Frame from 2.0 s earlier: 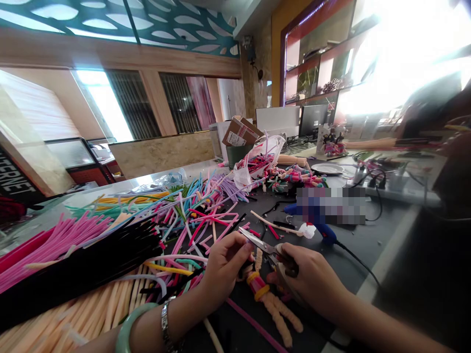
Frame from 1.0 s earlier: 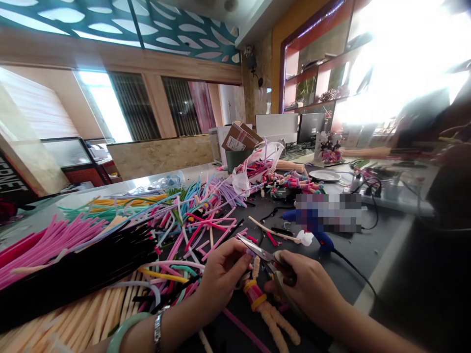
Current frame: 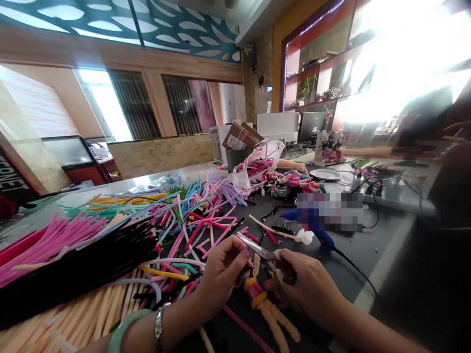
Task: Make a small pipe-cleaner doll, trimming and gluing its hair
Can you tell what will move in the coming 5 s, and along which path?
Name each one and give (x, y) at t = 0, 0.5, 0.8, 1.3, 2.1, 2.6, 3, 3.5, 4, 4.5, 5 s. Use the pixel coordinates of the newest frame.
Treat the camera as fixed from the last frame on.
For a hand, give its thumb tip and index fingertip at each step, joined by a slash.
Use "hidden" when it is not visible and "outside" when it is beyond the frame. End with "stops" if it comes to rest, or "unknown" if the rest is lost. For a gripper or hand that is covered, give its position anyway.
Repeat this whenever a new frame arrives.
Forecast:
grey-handled metal scissors: (271, 258) (272, 257) (271, 258) (271, 258) (270, 258) (269, 259) (268, 259) (270, 258) (281, 254) (268, 257) (267, 259)
tiny pale pink pipe-cleaner piece: (247, 249) (248, 249) (249, 251) (250, 255) (252, 259) (250, 258) (248, 255) (250, 256) (251, 251) (247, 249) (246, 250)
left hand: (251, 247)/(246, 258) (251, 249)/(251, 257) (252, 252)/(250, 258) (250, 256)/(248, 261) (249, 260)/(248, 270) (248, 258)/(247, 262) (249, 254)/(246, 263) (250, 255)/(248, 260) (253, 251)/(247, 256) stops
right hand: (272, 273)/(283, 275) (271, 274)/(281, 273) (271, 277)/(282, 274) (270, 276)/(282, 274) (271, 275)/(281, 274) (270, 278)/(279, 274) (270, 279)/(279, 274) (272, 276)/(282, 274) (273, 275)/(278, 255) (269, 286)/(274, 263) (266, 291)/(275, 268)

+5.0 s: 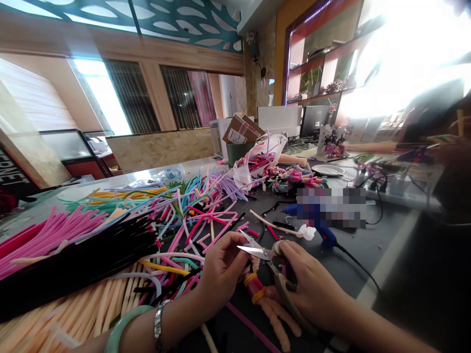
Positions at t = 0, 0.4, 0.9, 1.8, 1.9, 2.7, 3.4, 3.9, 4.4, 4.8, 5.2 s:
grey-handled metal scissors: (268, 255) (267, 256) (267, 256) (269, 254) (269, 255) (284, 248) (283, 252) (283, 252) (283, 252) (279, 253) (279, 253)
tiny pale pink pipe-cleaner piece: (247, 246) (247, 245) (246, 245) (242, 248) (241, 248) (230, 232) (233, 235) (236, 236) (239, 240) (245, 242) (245, 239)
left hand: (250, 247)/(248, 248) (249, 248)/(247, 251) (249, 248)/(247, 253) (248, 245)/(245, 250) (248, 244)/(245, 251) (232, 231)/(234, 240) (234, 233)/(235, 242) (237, 235)/(238, 243) (240, 238)/(241, 246) (246, 242)/(246, 244) (247, 240)/(248, 240)
right hand: (267, 286)/(276, 264) (267, 285)/(278, 269) (266, 285)/(281, 271) (296, 284)/(286, 267) (295, 288)/(287, 271) (306, 287)/(295, 253) (304, 312)/(292, 290) unknown

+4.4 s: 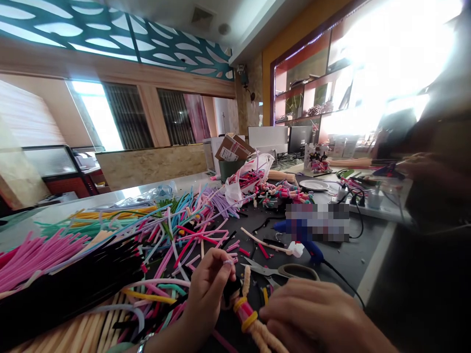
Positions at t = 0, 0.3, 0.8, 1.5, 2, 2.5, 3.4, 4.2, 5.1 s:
grey-handled metal scissors: (269, 273) (270, 273) (269, 273) (255, 259) (252, 266) (251, 265) (253, 265) (255, 258) (256, 257)
left hand: (230, 260)/(231, 268) (236, 264)/(235, 265) (236, 262)/(238, 261) (235, 262)/(233, 266) (235, 266)/(230, 264) (236, 264)/(229, 267) (234, 258)/(227, 261) (235, 261)/(233, 259) (234, 260)/(232, 256)
right hand: (276, 308)/(265, 323) (300, 283)/(295, 280) (292, 295)/(290, 286) (264, 329)/(264, 259) (262, 340)/(258, 260) (262, 333)/(259, 266) (269, 287)/(271, 278) (269, 291)/(268, 263) (268, 280)/(272, 259)

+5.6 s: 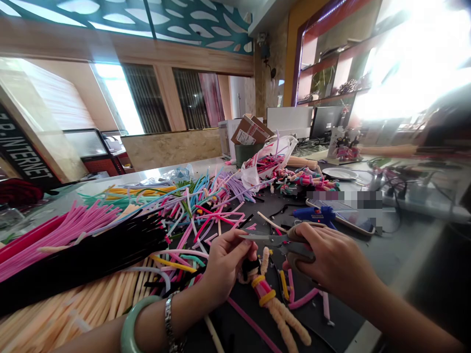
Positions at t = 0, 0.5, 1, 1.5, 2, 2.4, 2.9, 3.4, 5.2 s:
grey-handled metal scissors: (276, 240) (276, 241) (275, 243) (274, 244) (274, 245) (280, 236) (273, 243) (271, 244) (293, 257)
right hand: (296, 255)/(297, 244) (296, 254)/(296, 245) (289, 261)/(292, 245) (290, 263)/(293, 248) (290, 260)/(293, 251) (285, 256)/(298, 247) (286, 267)/(288, 249) (290, 266)/(289, 250) (309, 300)/(288, 304)

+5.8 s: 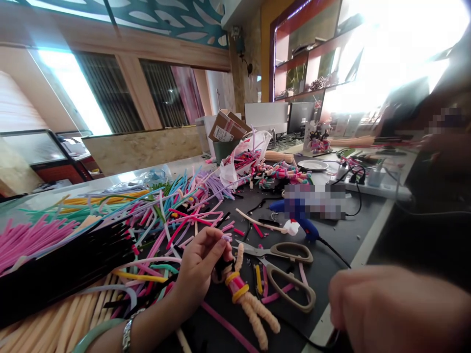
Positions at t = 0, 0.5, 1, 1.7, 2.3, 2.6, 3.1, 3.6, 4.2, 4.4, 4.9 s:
grey-handled metal scissors: (262, 253) (262, 253) (261, 254) (251, 225) (241, 236) (240, 236) (237, 241) (237, 243) (245, 231) (243, 238) (241, 242)
tiny pale pink pipe-cleaner piece: (227, 237) (229, 242) (226, 239) (217, 237) (212, 233) (214, 233) (219, 239) (218, 241) (223, 240) stops
left hand: (228, 240)/(225, 243) (231, 244)/(227, 245) (227, 241)/(224, 245) (218, 234)/(218, 245) (211, 233)/(212, 235) (212, 235)/(214, 235) (220, 239)/(217, 242) (222, 241)/(221, 247) (222, 240)/(224, 251) stops

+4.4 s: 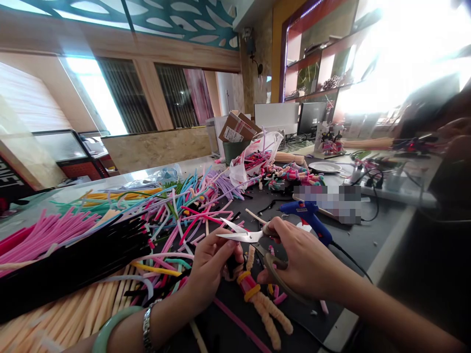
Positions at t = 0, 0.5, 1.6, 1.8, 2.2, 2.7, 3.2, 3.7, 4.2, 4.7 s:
grey-handled metal scissors: (255, 237) (253, 240) (255, 242) (257, 241) (261, 235) (261, 239) (261, 242) (260, 240) (261, 241) (264, 237)
left hand: (235, 240)/(239, 246) (235, 239)/(237, 247) (234, 241)/(237, 248) (234, 240)/(237, 248) (235, 240)/(240, 246) (235, 242)/(239, 247) (234, 244)/(240, 254) stops
right hand: (265, 266)/(270, 241) (263, 270)/(269, 246) (264, 272)/(270, 245) (268, 267)/(272, 246) (268, 261)/(281, 243) (274, 265)/(277, 238) (281, 257)/(274, 242) (280, 256)/(275, 242) (279, 257)/(277, 244) (278, 250)/(285, 243)

